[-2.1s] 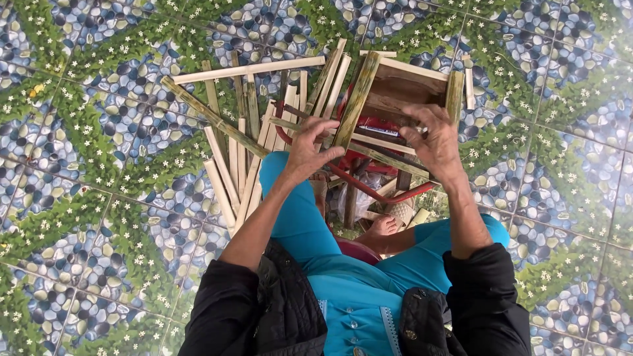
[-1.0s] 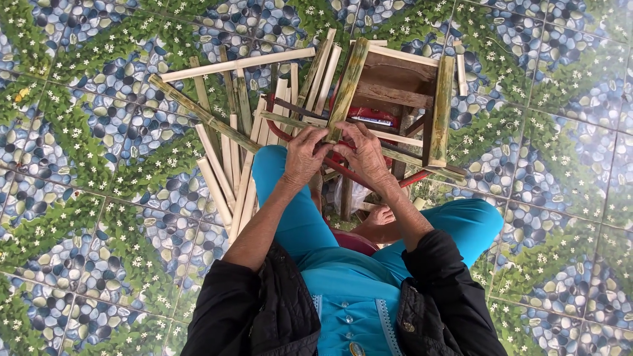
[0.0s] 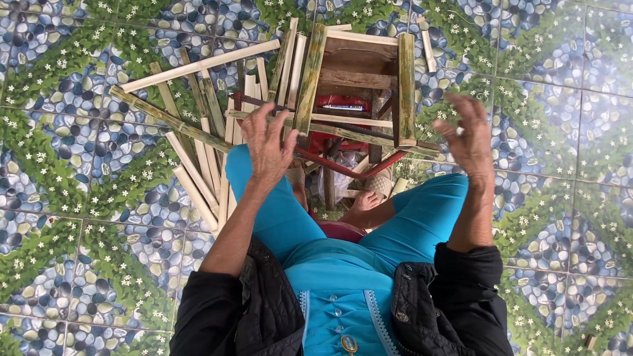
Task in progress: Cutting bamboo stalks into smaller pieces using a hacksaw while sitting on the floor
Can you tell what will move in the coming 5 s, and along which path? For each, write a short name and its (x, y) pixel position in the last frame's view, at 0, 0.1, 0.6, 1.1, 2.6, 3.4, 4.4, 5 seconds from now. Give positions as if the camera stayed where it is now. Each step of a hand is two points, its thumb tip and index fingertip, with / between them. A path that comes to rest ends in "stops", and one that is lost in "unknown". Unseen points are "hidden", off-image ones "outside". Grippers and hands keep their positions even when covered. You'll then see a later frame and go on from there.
long thin green-and-pale bamboo strip: (333, 131) (333, 131) (333, 131) (333, 131) (333, 131) (333, 131) (333, 131) (341, 144)
left hand: (292, 129)/(287, 115) (278, 138)/(271, 124) (271, 161)/(259, 153) (271, 171)/(269, 167) (288, 185)/(280, 174) (290, 196)/(284, 189) (300, 195)/(292, 192) (301, 190)/(292, 196)
right hand: (436, 120)/(447, 93) (484, 113)/(494, 97) (449, 175)/(459, 184) (450, 176)/(457, 182) (448, 175)/(455, 177) (557, 208)/(567, 195) (420, 150)/(421, 145) (418, 168)/(423, 162)

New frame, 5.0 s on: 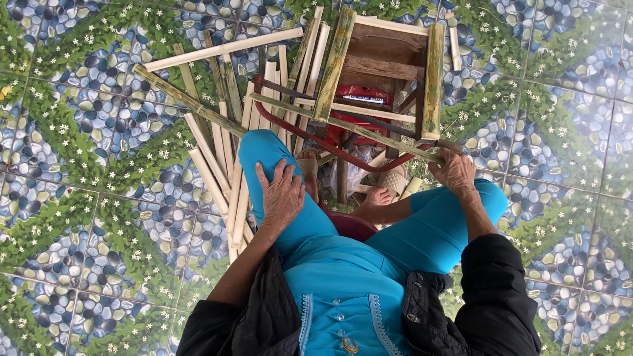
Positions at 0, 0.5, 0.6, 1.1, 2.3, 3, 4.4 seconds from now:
long thin green-and-pale bamboo strip: (354, 129) (334, 145) (326, 150) (487, 78) (460, 87) (453, 83) (443, 93)
left hand: (310, 176)/(300, 182) (308, 180)/(299, 184) (308, 180)/(299, 184) (303, 183)/(296, 181) (313, 179)/(304, 176) (313, 179)/(305, 177) (353, 74)/(343, 47)
right hand: (432, 166)/(437, 161) (421, 182)/(429, 177) (418, 185)/(426, 181) (493, 166)/(498, 157) (470, 108)/(473, 107) (465, 99)/(471, 102) (453, 106)/(458, 109)

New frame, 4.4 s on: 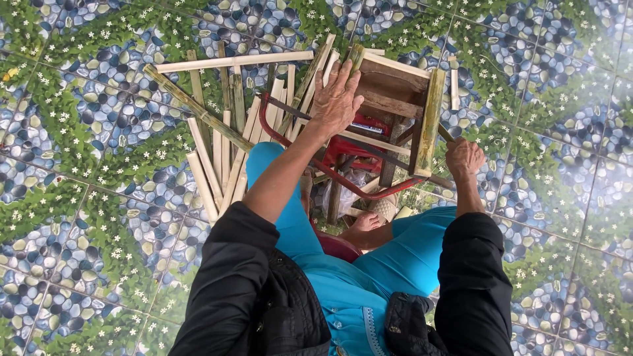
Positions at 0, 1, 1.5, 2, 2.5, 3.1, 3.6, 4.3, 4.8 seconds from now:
long thin green-and-pale bamboo strip: (443, 133) (447, 114) (452, 122) (454, 148) (449, 134) (491, 172) (506, 246) (466, 264) (459, 267)
left hand: (360, 103)/(354, 77) (365, 104)/(359, 70) (364, 104)/(359, 70) (364, 105)/(360, 69) (363, 105)/(359, 69) (365, 104)/(361, 68) (364, 105)/(361, 69) (404, 71)/(396, 48) (482, 37)/(485, 17)
right hand: (451, 144)/(455, 147) (462, 139)/(466, 144) (473, 169)/(476, 177) (472, 185)/(475, 193) (459, 152)/(464, 160) (546, 225)/(552, 245) (558, 261)/(561, 273) (486, 261)/(486, 271) (467, 282)/(468, 282)

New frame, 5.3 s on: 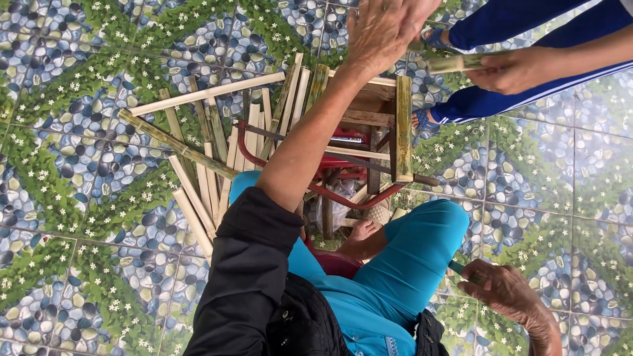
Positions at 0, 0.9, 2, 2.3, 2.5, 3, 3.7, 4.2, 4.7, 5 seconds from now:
long thin green-and-pale bamboo strip: (456, 267) (456, 271) (462, 258) (460, 252) (479, 230) (461, 200) (359, 216) (343, 209) stops
short wide green bamboo slat: (463, 63) (463, 63) (414, 102) (391, 89) (373, 89) (334, 105) (337, 117) (329, 114) (351, 106) (354, 98)
short narrow pale bamboo stick: (447, 64) hidden (413, 95) (384, 80) (363, 79) (317, 95) (318, 109) (312, 105) (349, 90) (366, 77)
right hand: (461, 283)/(464, 282) (460, 290)/(463, 287) (472, 266)/(474, 264) (460, 252)/(462, 255) (472, 226)/(475, 234) (437, 210)/(434, 210) (307, 224)/(308, 216) (306, 219)/(306, 222) (351, 89)/(351, 102) (353, 90)/(353, 101)

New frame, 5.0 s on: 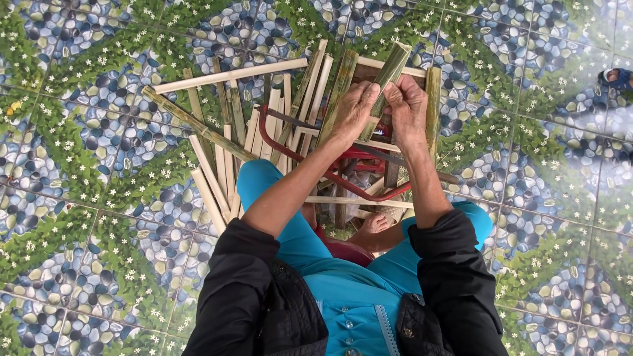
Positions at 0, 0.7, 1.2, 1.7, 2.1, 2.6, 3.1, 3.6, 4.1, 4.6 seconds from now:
short wide green bamboo slat: (384, 89) (398, 72) (394, 77) (382, 101) (380, 95) (381, 107) (373, 113) stops
left hand: (377, 84)/(379, 88) (382, 82)/(383, 68) (385, 83)/(386, 66) (386, 79)/(385, 74) (384, 82)/(385, 76) (382, 86)/(404, 80) (373, 72)/(385, 94) (375, 75)/(389, 95) (376, 76)/(392, 101) (378, 79)/(385, 100)
right hand: (385, 80)/(383, 91) (394, 84)/(392, 95) (397, 83)/(391, 92) (382, 84)/(380, 94) (380, 101)/(376, 97) (373, 130)/(367, 112) (357, 145)/(369, 120) (362, 145)/(372, 118) (363, 146)/(378, 115) (363, 147)/(372, 120)

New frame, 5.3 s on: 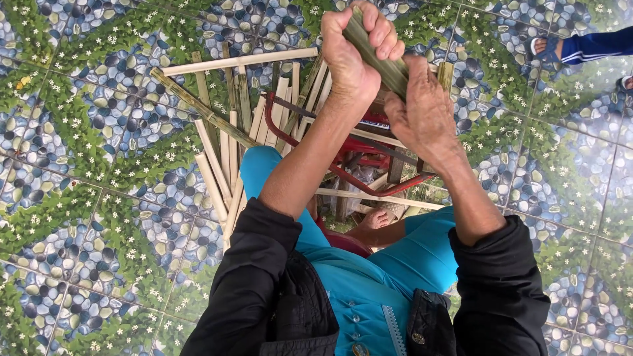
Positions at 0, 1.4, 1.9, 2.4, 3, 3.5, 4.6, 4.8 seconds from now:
short wide green bamboo slat: (386, 65) (367, 78) (393, 90) (412, 61) (408, 62) (413, 67) stops
short narrow pale bamboo stick: hidden hidden hidden (461, 75) (473, 51) (457, 55) stops
left hand: (353, 14)/(370, 31) (349, 69)/(345, 67) (388, 97)/(384, 77) (400, 67)/(404, 49) (397, 67)/(401, 56) (401, 73)/(405, 63) (403, 76)/(408, 68) (403, 71)/(408, 61)
right hand: (400, 93)/(403, 77) (445, 85)/(452, 63) (395, 100)/(403, 75) (458, 85)/(466, 73) (465, 75)/(466, 69) (449, 80)/(451, 70) stops

